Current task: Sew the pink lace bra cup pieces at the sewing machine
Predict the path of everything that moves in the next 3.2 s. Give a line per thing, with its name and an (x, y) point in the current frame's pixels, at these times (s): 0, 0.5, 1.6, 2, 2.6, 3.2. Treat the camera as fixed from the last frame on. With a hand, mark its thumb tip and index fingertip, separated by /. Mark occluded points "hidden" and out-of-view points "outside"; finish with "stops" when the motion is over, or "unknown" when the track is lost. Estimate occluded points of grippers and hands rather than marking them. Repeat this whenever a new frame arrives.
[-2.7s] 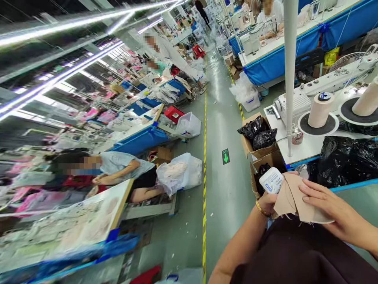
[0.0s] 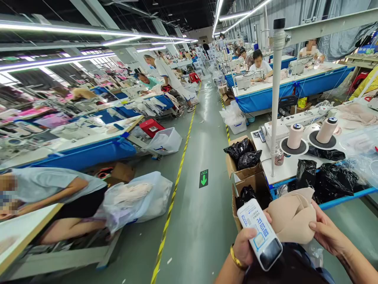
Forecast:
white power bank: (259, 234) (257, 231) (244, 224) (245, 224) (247, 225) hidden
stack of beige bra cup pads: (294, 217) (294, 216) (304, 214) (306, 215) (307, 219) (308, 225)
left hand: (256, 235)/(266, 222) (250, 225)/(261, 218) (236, 217)/(246, 208) (237, 216)/(252, 211) (239, 219)/(253, 213) unknown
right hand: (311, 219)/(299, 197) (300, 211)/(298, 202) (306, 208)/(307, 201) (306, 210)/(308, 204) (308, 213)/(310, 206) (310, 217)/(309, 209)

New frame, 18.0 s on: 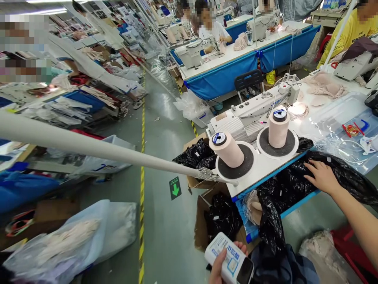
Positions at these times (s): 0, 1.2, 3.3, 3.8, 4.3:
white power bank: (229, 260) hidden (229, 269) (227, 279) outside
large black plastic bag: (346, 175) (293, 175) stops
small black plastic bag: (271, 221) (269, 213) (293, 186) (286, 196) (274, 213)
right hand: (308, 172)/(306, 165) (276, 238)/(273, 243) (301, 169)/(300, 170) unknown

